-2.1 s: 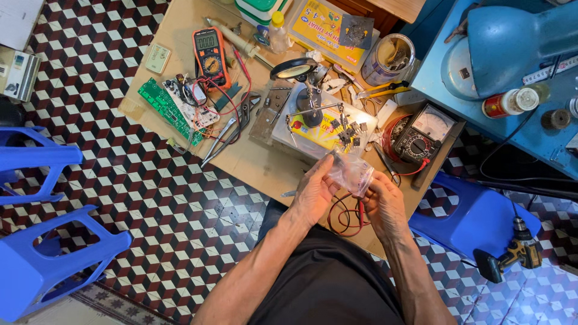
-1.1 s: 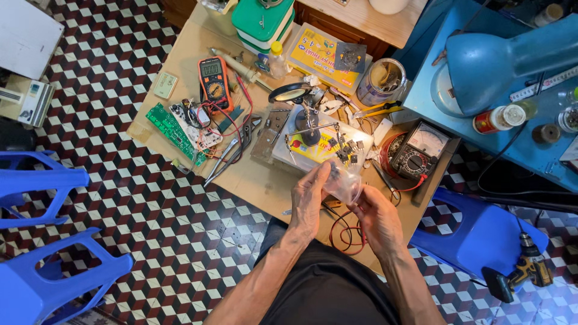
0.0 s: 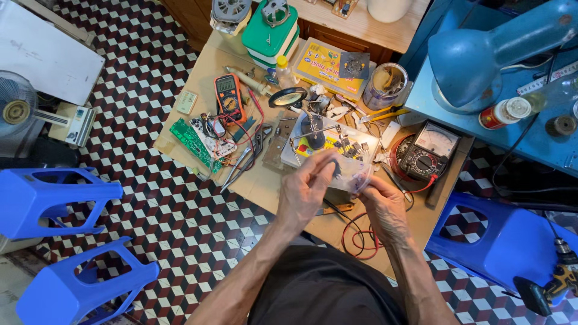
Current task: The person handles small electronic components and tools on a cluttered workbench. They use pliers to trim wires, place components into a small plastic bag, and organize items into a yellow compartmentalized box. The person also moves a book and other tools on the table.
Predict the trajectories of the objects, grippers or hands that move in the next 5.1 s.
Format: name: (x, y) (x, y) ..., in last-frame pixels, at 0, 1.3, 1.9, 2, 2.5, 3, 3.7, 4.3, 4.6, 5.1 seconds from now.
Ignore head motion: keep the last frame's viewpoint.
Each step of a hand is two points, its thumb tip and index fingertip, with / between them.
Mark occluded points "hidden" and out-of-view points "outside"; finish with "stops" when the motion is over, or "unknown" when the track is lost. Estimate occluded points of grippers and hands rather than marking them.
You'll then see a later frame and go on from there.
small clear plastic bag: (348, 174) (338, 194) (337, 189) (338, 189) (333, 190) (335, 194) (337, 184) (313, 169) stops
small black transistor: hidden hidden hidden hidden hidden hidden hidden (359, 208) (346, 201) (356, 160)
left hand: (332, 171)/(334, 153) (328, 185)/(325, 179) (326, 179)/(324, 173) (325, 179)/(322, 172) (327, 177)/(325, 172) (329, 184)/(329, 179) (317, 176)/(316, 171) (353, 215)/(354, 211) (341, 202)/(343, 199) (348, 162)/(350, 158)
right hand: (364, 183)/(357, 176) (344, 198)/(340, 188) (342, 196)/(337, 193) (344, 193)/(337, 192) (340, 196)/(335, 181) (350, 200)/(353, 192) (374, 197)/(373, 189) (374, 210)/(370, 203) (370, 202)/(374, 196) (370, 205)/(379, 202)

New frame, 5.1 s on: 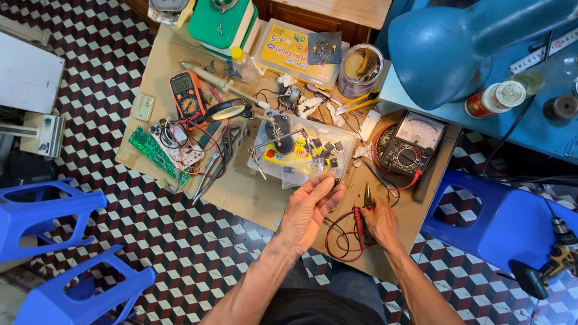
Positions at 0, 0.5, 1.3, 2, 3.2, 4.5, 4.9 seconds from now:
red-handled pliers: (368, 202) (386, 220) (368, 208) (373, 202) (373, 203) (373, 215) (374, 213)
small black transistor: (337, 181) (350, 182) (355, 175) (357, 171) (358, 172) (357, 184) (358, 186)
left hand: (327, 186)/(330, 178) (336, 188)/(341, 171) (344, 182)/(348, 171) (346, 178)/(354, 171) (349, 181)/(354, 175) (349, 187)/(354, 184) (349, 187)/(354, 182)
right hand: (363, 209)/(372, 205) (370, 237)/(364, 242) (365, 228)/(358, 225) (363, 216)/(360, 213) (364, 218)/(370, 204) (367, 235)/(370, 224) (367, 231)/(371, 212)

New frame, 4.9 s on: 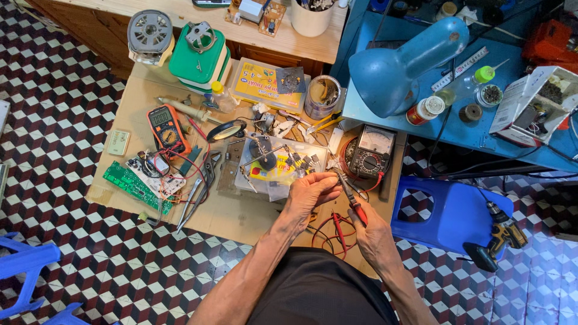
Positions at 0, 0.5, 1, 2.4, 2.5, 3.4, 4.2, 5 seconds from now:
small clear plastic bag: (278, 190) (278, 190) (278, 190) (278, 183) (280, 183) (298, 185) (294, 184) (280, 194)
red-handled pliers: (353, 201) (347, 201) (326, 226) stops
small black transistor: (338, 178) (331, 179) (320, 202) hidden hidden (317, 189) (315, 189) hidden
left hand: (331, 179)/(334, 176) (325, 180)/(328, 178) (316, 205)/(318, 201) (270, 190)/(272, 191) (274, 190)/(276, 191) (292, 181)/(294, 181) (291, 181)/(293, 180) (287, 211)/(294, 211)
right hand: (351, 214)/(352, 199) (347, 214)/(349, 202) (348, 204)/(340, 207) (313, 181)/(307, 182) (310, 180)/(306, 183) (330, 185)/(325, 186) (322, 183)/(318, 185) (313, 207)/(310, 200)

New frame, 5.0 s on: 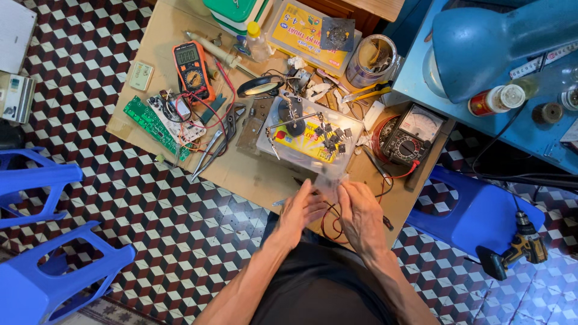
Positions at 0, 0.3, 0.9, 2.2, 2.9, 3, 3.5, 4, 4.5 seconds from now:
small clear plastic bag: (329, 184) (315, 188) (293, 183) (316, 174) (297, 177) (298, 176) (308, 183) (303, 183) (285, 184)
small black transistor: (348, 133) (348, 133) (341, 147) (325, 171) hidden hidden hidden hidden hidden
small black transistor: hidden hidden hidden (336, 136) (338, 135) (345, 136) (320, 188) hidden hidden
left hand: (310, 186)/(315, 187) (323, 210)/(306, 174) (316, 192)/(303, 178) (328, 178)/(316, 164) (321, 183)/(302, 169) (321, 183)/(303, 170) (319, 185)/(307, 173) (322, 186)/(305, 173) (314, 186)/(296, 171)
right hand: (341, 190)/(339, 182) (332, 189)/(325, 193) (335, 152)/(345, 145) (339, 170)/(329, 164) (337, 134)/(346, 133) (340, 136)/(346, 137) (322, 179)/(324, 179) (344, 180)/(334, 181) (320, 156)/(330, 150)

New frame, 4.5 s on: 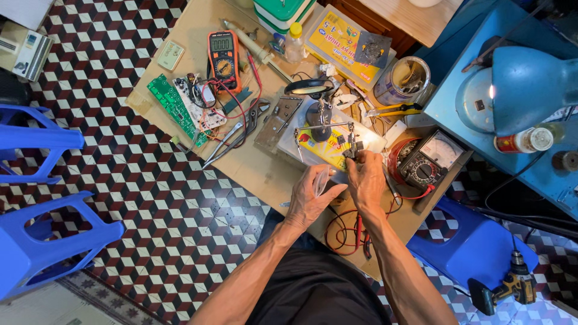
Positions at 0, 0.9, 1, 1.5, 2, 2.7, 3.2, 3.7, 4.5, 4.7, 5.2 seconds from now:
small clear plastic bag: (320, 182) (339, 182) (341, 182) (329, 175) (325, 173) (324, 171) (320, 173) (318, 175) (322, 166) (330, 165) (382, 167)
small black transistor: (356, 153) (358, 188) (355, 190) hidden hidden hidden hidden hidden hidden hidden hidden
bunch of black transistors: (350, 151) (350, 151) (350, 151) (350, 151) (366, 144) (366, 145) (367, 149) (365, 154) (369, 165) (389, 186) (408, 193)
left hand: (344, 189)/(327, 171) (344, 185)/(337, 170) (344, 186)/(337, 171) (345, 180)/(330, 168) (344, 180)/(328, 163) (344, 179)/(328, 164) (340, 181)/(323, 165) (331, 180)/(319, 167) (332, 162)/(341, 156) (333, 154)/(352, 148) (384, 160)/(401, 153)
right hand: (348, 161)/(359, 156) (362, 190)/(362, 187) (361, 189)/(360, 188) (373, 174)/(371, 166) (354, 153)/(371, 138) (357, 156)/(370, 141) (357, 157)/(371, 144) (357, 158)/(368, 151) (375, 156)/(372, 151) (397, 174)/(386, 175) (404, 183)/(395, 172)

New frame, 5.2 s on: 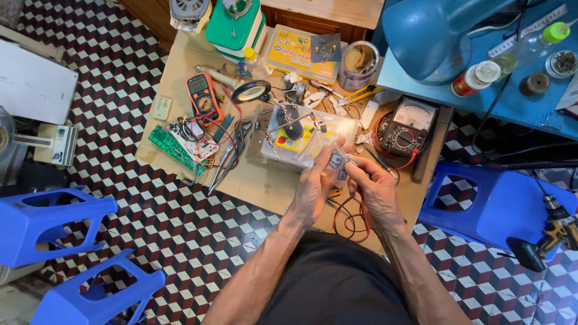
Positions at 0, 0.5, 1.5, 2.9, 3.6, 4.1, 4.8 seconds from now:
small clear plastic bag: (327, 156) (338, 157) (337, 161) (332, 179) (331, 180) (333, 181) (296, 191)
bunch of black transistors: (353, 173) (353, 170) (352, 163) (337, 175) (328, 178) (324, 176) hidden
left hand: (323, 149)/(341, 140) (332, 154)/(338, 150) (340, 169)/(346, 157) (350, 196)/(348, 188) (346, 197)/(346, 178) (351, 197)/(351, 183) (313, 195)/(310, 191)
right hand: (350, 165)/(343, 158) (362, 164)/(355, 162) (361, 162)/(356, 152) (336, 182)/(333, 173) (333, 181)/(330, 170) (328, 181)/(322, 164) (319, 150)/(330, 137)

